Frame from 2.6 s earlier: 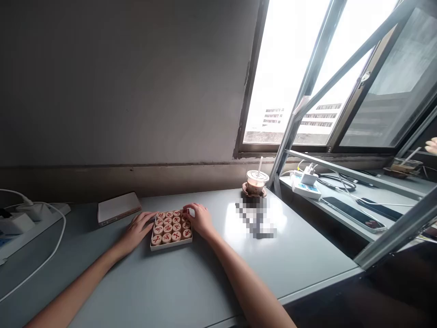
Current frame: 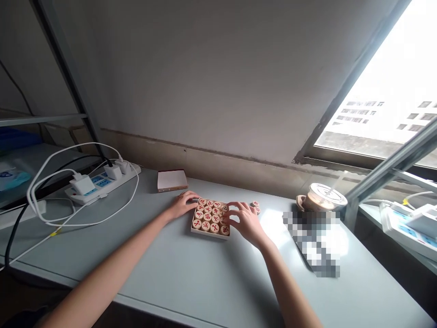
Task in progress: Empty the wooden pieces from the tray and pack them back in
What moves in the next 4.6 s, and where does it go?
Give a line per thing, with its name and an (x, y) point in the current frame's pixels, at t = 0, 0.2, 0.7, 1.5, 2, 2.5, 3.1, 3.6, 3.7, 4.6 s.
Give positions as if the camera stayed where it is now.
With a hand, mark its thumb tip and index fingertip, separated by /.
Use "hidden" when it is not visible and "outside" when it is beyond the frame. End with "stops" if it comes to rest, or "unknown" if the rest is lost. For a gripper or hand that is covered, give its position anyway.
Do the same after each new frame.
square cardboard tray: (211, 220) (211, 220) (211, 220) (211, 220) (211, 220) (214, 236) stops
red-marked wooden chess piece: (226, 214) (227, 218) (259, 208) (261, 209) (261, 209) hidden hidden hidden hidden hidden
red-marked wooden chess piece: (225, 221) (225, 221) (258, 213) (260, 214) (260, 214) hidden hidden hidden hidden hidden
red-marked wooden chess piece: (225, 230) (225, 230) (225, 230) (225, 230) (224, 229) (222, 216) hidden hidden hidden hidden
left hand: (198, 203)/(201, 200) (198, 203)/(202, 200) (199, 203)/(202, 201) (200, 203)/(202, 201) (199, 204)/(201, 201) (204, 216)/(209, 213) (203, 215)/(208, 212) (200, 213)/(203, 210) stops
right hand: (226, 217)/(224, 219) (223, 219)/(225, 220) (258, 209)/(262, 210) (256, 218)/(261, 218) (222, 225)/(222, 224) (224, 215)/(225, 215) (242, 209)/(246, 201) (220, 228)/(216, 222) (222, 222)/(221, 218) (220, 241)/(213, 234)

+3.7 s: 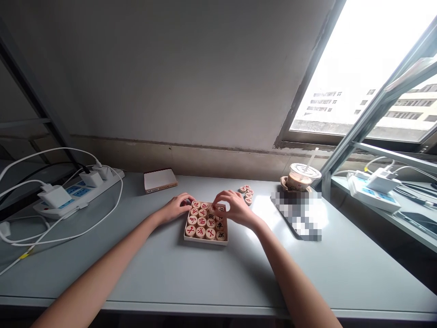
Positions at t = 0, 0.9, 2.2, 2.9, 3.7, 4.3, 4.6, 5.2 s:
right hand: (215, 211)/(214, 207) (216, 227)/(208, 222) (230, 211)/(228, 209) (206, 213)/(201, 210) (208, 224)/(200, 217) (231, 196)/(230, 195) (220, 208)/(214, 200) (222, 208)/(220, 204)

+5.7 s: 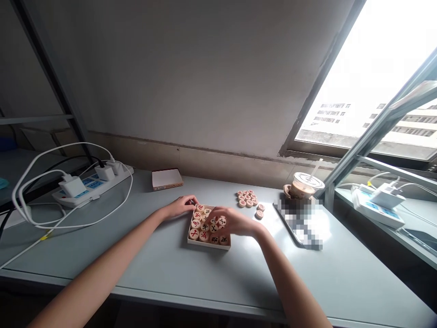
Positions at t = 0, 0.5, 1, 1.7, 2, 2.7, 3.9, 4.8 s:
red-marked wooden chess piece: (196, 223) (196, 223) (196, 223) (196, 223) (196, 223) (196, 223) (196, 223) (253, 210)
red-marked wooden chess piece: hidden (197, 215) (197, 215) (204, 209) (247, 201) hidden hidden hidden
right hand: (215, 233)/(205, 223) (223, 218)/(223, 212) (227, 208)/(223, 202) (204, 211)/(206, 207) (238, 202)/(240, 201) (254, 205)/(256, 206) (216, 209)/(214, 205) (253, 213)/(252, 211)

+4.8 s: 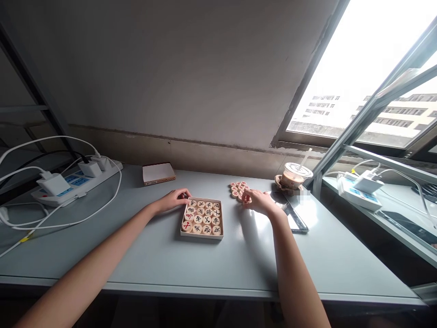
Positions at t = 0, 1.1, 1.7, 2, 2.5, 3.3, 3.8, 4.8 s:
right hand: (246, 203)/(245, 202) (234, 195)/(232, 197) (236, 200)/(234, 200) (228, 201)/(225, 197) (190, 232)/(185, 226) (227, 195)/(224, 192) (209, 203)/(211, 204) (214, 204)/(211, 201)

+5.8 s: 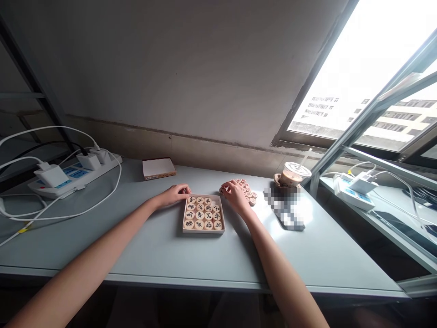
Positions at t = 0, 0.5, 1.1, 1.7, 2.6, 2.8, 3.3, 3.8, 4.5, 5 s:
black-marked wooden chess piece: (216, 209) (216, 209) (217, 207) (223, 182) hidden hidden hidden hidden hidden hidden
black-marked wooden chess piece: (216, 216) (216, 216) (216, 216) (216, 216) (216, 216) (217, 215) (216, 194) hidden hidden hidden
black-marked wooden chess piece: hidden hidden hidden (207, 200) (207, 200) (207, 200) (207, 200) (207, 200) (206, 199) (223, 189)
right hand: (223, 188)/(221, 188) (230, 186)/(229, 188) (215, 210)/(213, 206) (223, 179)/(223, 180) (220, 188)/(217, 188) (216, 219)/(213, 215) (216, 194)/(217, 193) (221, 182)/(222, 182) (213, 203)/(205, 199) (222, 192)/(223, 188)

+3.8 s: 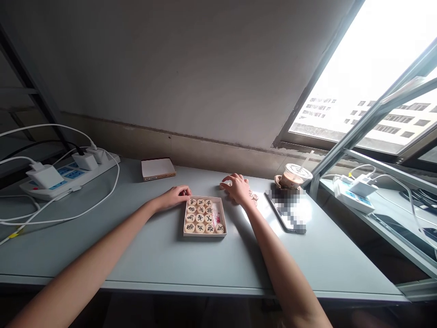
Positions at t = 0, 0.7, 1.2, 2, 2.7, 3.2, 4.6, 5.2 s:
black-marked wooden chess piece: (208, 202) (207, 201) (224, 191) hidden hidden hidden hidden hidden
black-marked wooden chess piece: (208, 210) (208, 210) (208, 210) (212, 206) (227, 190) hidden hidden hidden
black-marked wooden chess piece: (208, 219) (208, 219) (208, 219) (208, 219) (208, 219) (208, 219) (233, 199) hidden
right hand: (222, 184)/(223, 183) (215, 206)/(206, 201) (223, 194)/(224, 190) (216, 217)/(210, 210) (225, 197)/(227, 193) (226, 197)/(226, 193) (233, 205)/(230, 199) (218, 237)/(214, 227)

